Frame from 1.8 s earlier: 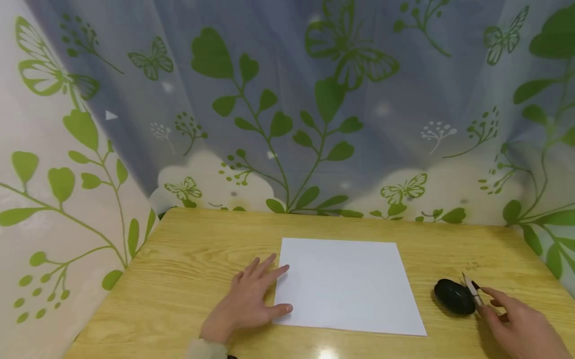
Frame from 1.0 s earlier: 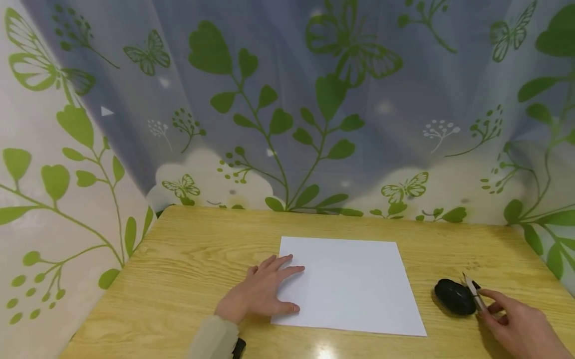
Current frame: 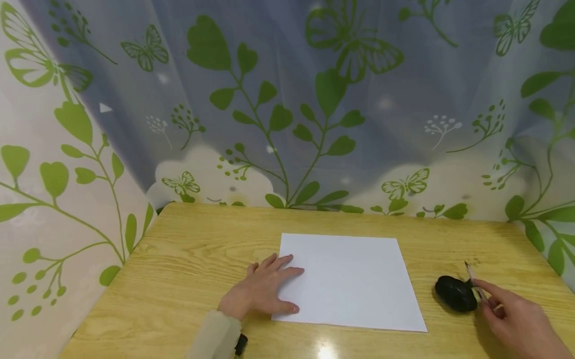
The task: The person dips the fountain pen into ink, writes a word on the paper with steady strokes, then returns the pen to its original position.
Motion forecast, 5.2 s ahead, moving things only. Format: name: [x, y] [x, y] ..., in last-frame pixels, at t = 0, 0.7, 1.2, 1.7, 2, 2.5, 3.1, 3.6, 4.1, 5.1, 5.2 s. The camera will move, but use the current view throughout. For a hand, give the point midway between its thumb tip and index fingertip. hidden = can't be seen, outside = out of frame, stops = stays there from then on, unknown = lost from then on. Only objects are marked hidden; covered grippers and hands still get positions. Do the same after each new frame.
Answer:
white pen: [475, 282] [478, 273] [486, 273] [485, 281] [480, 285] [468, 286] [474, 283] [484, 289] [493, 303] stops

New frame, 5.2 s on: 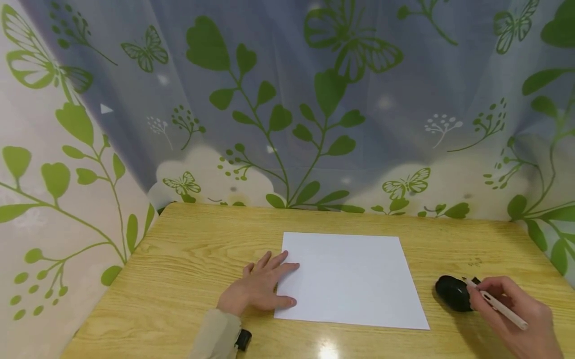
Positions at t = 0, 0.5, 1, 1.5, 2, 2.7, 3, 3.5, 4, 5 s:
white pen: [496, 304] [498, 303] [499, 300] [494, 299] [492, 298] [492, 299] [493, 297] [476, 289] [442, 281] [396, 272]
right hand: [462, 284] [460, 280] [462, 284] [457, 286] [456, 286] [457, 287] [457, 279] [437, 271] [408, 264] [369, 258]

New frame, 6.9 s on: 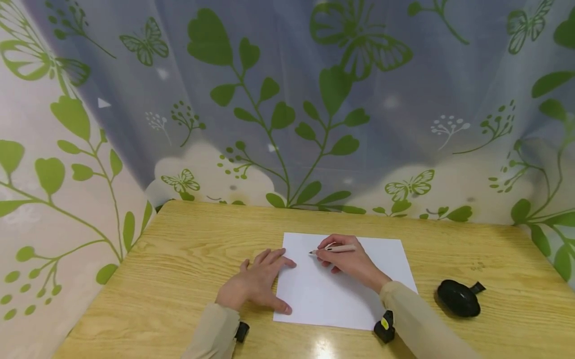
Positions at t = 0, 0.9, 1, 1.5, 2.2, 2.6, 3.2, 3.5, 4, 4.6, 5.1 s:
white pen: [334, 249] [317, 247] [317, 246] [318, 246] [324, 246] [327, 247] [334, 248] [337, 249] [344, 250] [349, 250] [351, 251]
right hand: [316, 248] [301, 247] [301, 247] [303, 248] [308, 249] [310, 249] [318, 250] [321, 250] [325, 251] [330, 251] [333, 251]

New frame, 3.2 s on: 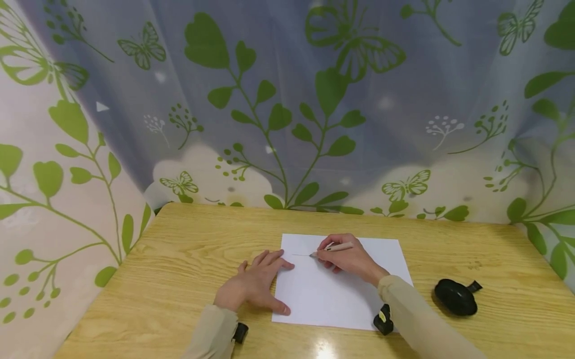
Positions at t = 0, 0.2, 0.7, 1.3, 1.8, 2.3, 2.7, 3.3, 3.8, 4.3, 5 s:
white pen: [332, 248] [335, 249] [341, 250] [347, 250] [349, 251] [355, 251] [358, 252] [363, 253] [367, 253] [372, 254] [377, 255]
right hand: [316, 250] [319, 251] [323, 251] [328, 252] [331, 252] [335, 252] [339, 252] [343, 252] [347, 252] [352, 252] [356, 253]

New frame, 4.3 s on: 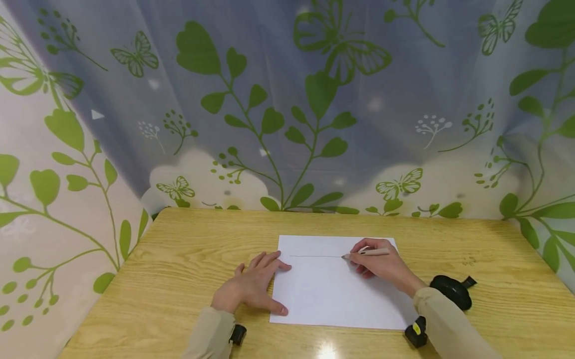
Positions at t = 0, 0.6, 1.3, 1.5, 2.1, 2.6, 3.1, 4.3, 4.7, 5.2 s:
white pen: [367, 253] [373, 254] [378, 254] [380, 255] [386, 257] [389, 258] [393, 258] [401, 260] [401, 260] [406, 259]
right hand: [348, 252] [352, 252] [356, 253] [358, 253] [364, 254] [366, 254] [369, 254] [378, 256] [381, 254] [383, 253]

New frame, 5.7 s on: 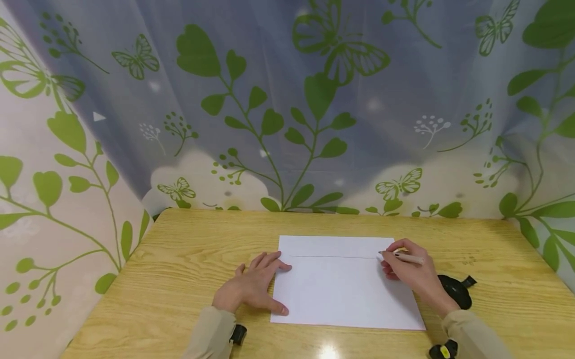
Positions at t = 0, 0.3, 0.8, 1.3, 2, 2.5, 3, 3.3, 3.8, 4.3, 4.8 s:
white pen: [402, 257] [392, 256] [375, 247] [361, 236] [355, 233] [356, 233] [355, 233] [356, 233] [356, 235] [356, 236] [356, 240]
right hand: [378, 249] [368, 249] [353, 243] [342, 235] [338, 232] [338, 232] [338, 232] [338, 234] [338, 235] [339, 237] [339, 240]

